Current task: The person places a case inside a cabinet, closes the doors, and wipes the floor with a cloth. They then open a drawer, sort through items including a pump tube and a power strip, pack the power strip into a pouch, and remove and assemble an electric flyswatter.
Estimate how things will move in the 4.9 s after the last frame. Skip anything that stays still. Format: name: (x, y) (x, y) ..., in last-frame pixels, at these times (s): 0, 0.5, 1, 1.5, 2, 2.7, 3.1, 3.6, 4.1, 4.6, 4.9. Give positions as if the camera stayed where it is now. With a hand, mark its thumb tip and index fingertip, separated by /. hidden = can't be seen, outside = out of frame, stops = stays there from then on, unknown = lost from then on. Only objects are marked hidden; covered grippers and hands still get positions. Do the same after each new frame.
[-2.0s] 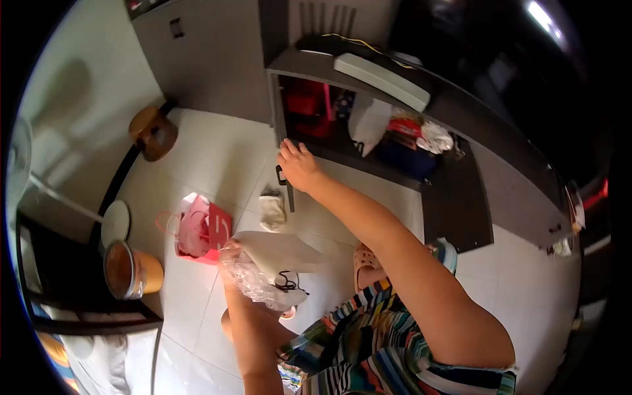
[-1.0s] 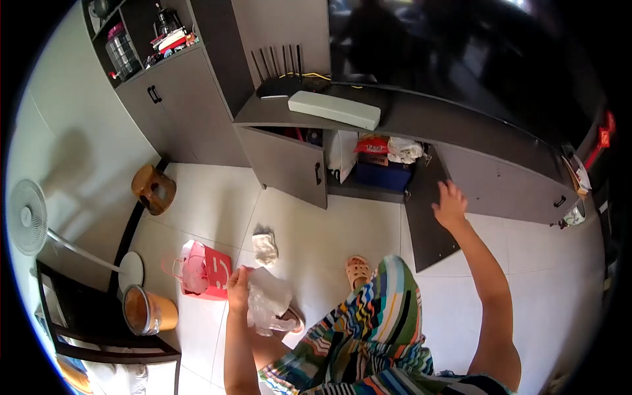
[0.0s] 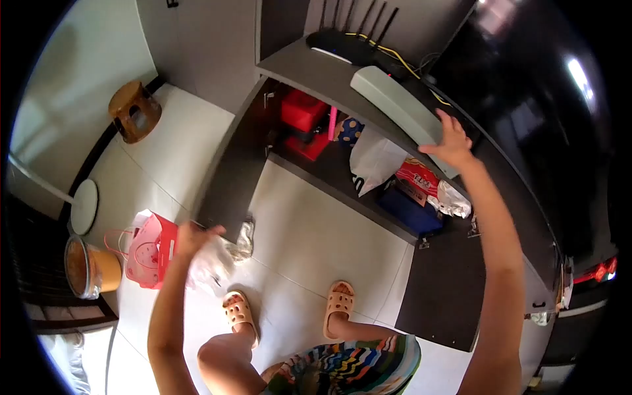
long grey-green case: (407, 114) (409, 125) (324, 229) (307, 176) (305, 171) (324, 138) (320, 136) (321, 132) (321, 123) (318, 130) (316, 132)
dark cabinet door: (235, 163) (222, 158) stops
bunch of plastic wrap, paper and ties: (212, 265) (200, 266) (280, 328) (285, 233) (284, 214) (303, 182) (304, 180) (302, 174) (303, 173) (305, 180) (303, 180)
pink electric flyswatter: (333, 123) (333, 123) (333, 123) (333, 123) (330, 120) (354, 131) (346, 123) (337, 105) (340, 118) stops
left hand: (221, 231)/(208, 217) (195, 236)/(173, 220) (311, 307)/(304, 273) (317, 222)/(297, 206) (296, 214)/(286, 196) (313, 172)/(303, 161) (308, 161)/(293, 156) (314, 153)/(300, 149) (316, 152)/(301, 149) (315, 160)/(295, 153) (310, 165)/(291, 155)
right hand: (426, 151)/(439, 110) (424, 165)/(428, 135) (344, 273)/(333, 259) (305, 186)/(312, 183) (331, 117)/(339, 111) (352, 122)/(361, 113) (350, 110)/(358, 105) (341, 118)/(347, 115) (341, 117)/(344, 116) (344, 115)/(347, 114) (346, 106)/(353, 106)

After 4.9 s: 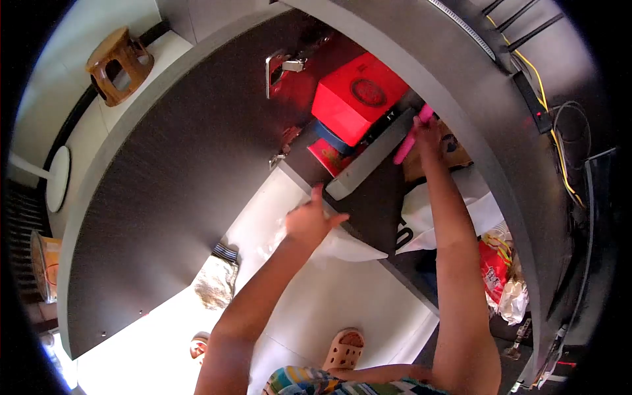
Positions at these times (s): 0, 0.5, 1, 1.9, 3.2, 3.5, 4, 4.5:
long grey-green case: (372, 155) (372, 155) (381, 172) (373, 165) stops
dark cabinet door: (173, 178) (173, 178) (173, 178) (173, 178) (173, 178) (173, 178) (162, 193) (204, 240)
bunch of plastic wrap, paper and ties: (326, 242) (241, 347) (276, 346) (296, 338) (343, 275) (254, 362) (179, 322) (203, 355)
pink electric flyswatter: (413, 135) (420, 146) (431, 165) stops
left hand: (346, 218)/(315, 187) (222, 330)/(214, 320) (286, 326)/(283, 320) (311, 317)/(309, 311) (355, 236)/(341, 218) (263, 334)/(265, 328) (148, 316)/(137, 307) (171, 354)/(168, 326)
right hand: (420, 114)/(428, 117) (381, 134)/(414, 122) (379, 178)/(402, 162) (378, 169)/(383, 176) (382, 163)/(397, 162) (340, 208)/(361, 175) (346, 206)/(360, 172) (344, 263)/(343, 240)

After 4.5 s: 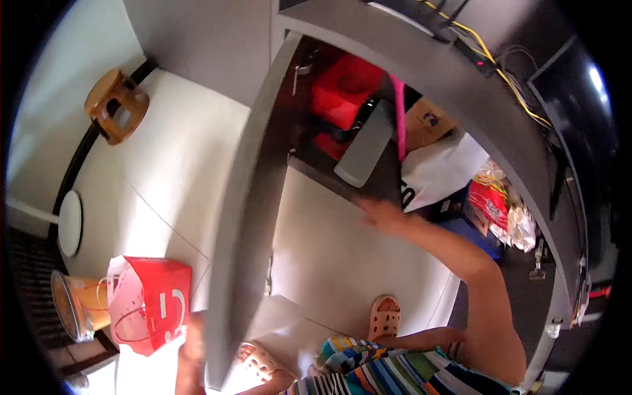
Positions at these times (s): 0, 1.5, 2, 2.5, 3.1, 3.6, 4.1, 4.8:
dark cabinet door: (252, 212) (372, 156) stops
dark cabinet door: (518, 306) (518, 306) (491, 330) (503, 251) (498, 248) stops
bunch of plastic wrap, paper and ties: (262, 326) (310, 347) (310, 350) (289, 357) (247, 365) (243, 335) (237, 303) (274, 299)
cream cloth with striped cuff: (254, 272) (254, 272) (254, 272) (254, 272) (248, 275) (276, 208) (408, 298) (339, 313)
left hand: (230, 333)/(224, 306) (317, 334)/(319, 328) (312, 332)/(311, 327) (288, 359)/(288, 349) (216, 346)/(210, 349) (213, 328)/(206, 340) (194, 316)/(201, 298) (249, 280)/(268, 276)
right hand: (365, 223)/(359, 205) (444, 381)/(440, 382) (454, 390)/(462, 380) (469, 225)/(474, 222) (246, 294)/(248, 267) (257, 227)/(266, 198) (395, 294)/(410, 288) (355, 328)/(353, 318)

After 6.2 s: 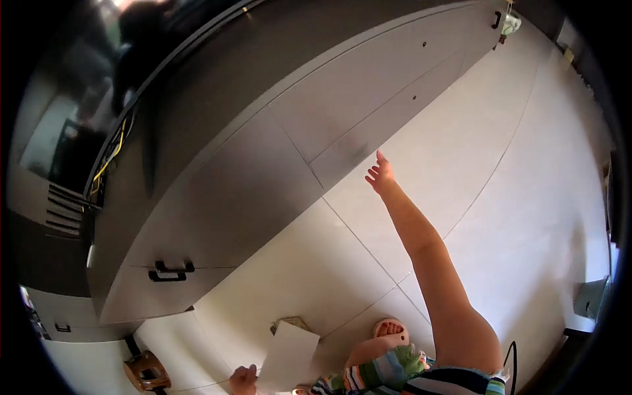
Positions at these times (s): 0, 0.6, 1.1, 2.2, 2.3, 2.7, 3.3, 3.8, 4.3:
bunch of plastic wrap, paper and ties: (286, 360) (312, 357) (317, 350) (310, 362) (307, 363) (311, 357) (314, 356) (307, 353) (281, 338)
wide grey drawer: (395, 114) (390, 119) (388, 119) (383, 126) (383, 127) (384, 127) (384, 130) (392, 131) (415, 155)
left hand: (252, 368)/(250, 380) (275, 374)/(269, 384) (286, 369)/(279, 380) (278, 376)/(271, 385) (279, 376)/(272, 385) (279, 372)/(273, 383) (284, 374)/(279, 385) (272, 369)/(267, 380) (252, 348)/(247, 357)
right hand: (378, 148)/(377, 159) (387, 131)/(375, 138) (386, 138)/(381, 138) (391, 137)/(382, 141) (391, 137)/(382, 142) (389, 139)/(379, 137) (396, 135)/(379, 133) (403, 140)/(390, 138) (419, 193)/(414, 195)

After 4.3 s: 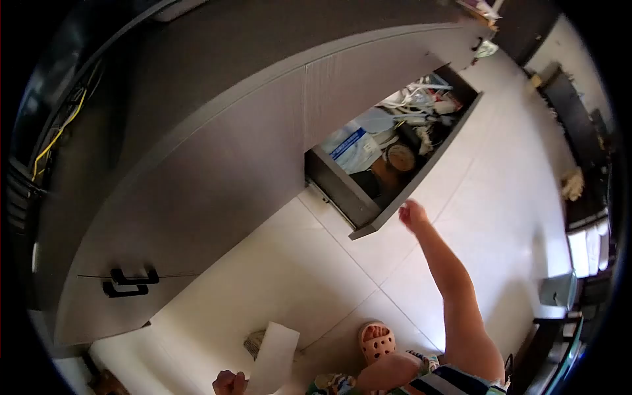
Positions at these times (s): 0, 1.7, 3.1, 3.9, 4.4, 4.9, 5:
bunch of plastic wrap, paper and ties: (274, 360) hidden outside outside outside outside outside
cream cloth with striped cuff: (256, 344) (256, 344) (248, 382) (309, 363) (324, 314) (290, 216) (305, 173)

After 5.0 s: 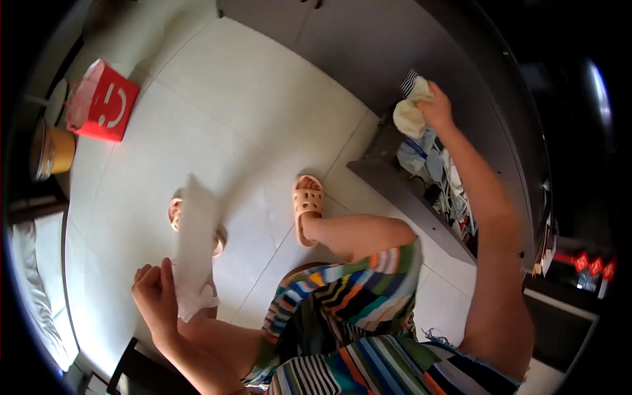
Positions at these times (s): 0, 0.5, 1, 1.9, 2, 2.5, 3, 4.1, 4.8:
bunch of plastic wrap, paper and ties: (196, 257) (132, 253) (95, 187) (110, 161) (112, 161) (173, 194) (177, 245) (272, 351) (377, 324)
cream cloth with striped cuff: (412, 106) (351, 117) (296, 164) (383, 162) (394, 158) (286, 219) (323, 200) (435, 244) (480, 288)
red smiley gift bag: (103, 102) (103, 102) (103, 102) (103, 104) (105, 103) (173, 136) (228, 186) stops
left hand: (163, 262)/(161, 285) (78, 225)/(73, 249) (83, 150)/(74, 129) (93, 122)/(94, 118) (99, 121)/(96, 117) (160, 173)/(160, 169) (218, 238)/(219, 228) (208, 363)/(213, 309) (395, 303)/(387, 290)
right hand: (414, 101)/(419, 82) (351, 114)/(353, 96) (294, 169)/(297, 149) (365, 152)/(367, 145) (374, 149)/(378, 140) (289, 221)/(290, 210) (318, 190)/(318, 189) (467, 230)/(443, 237) (497, 290)/(495, 280)

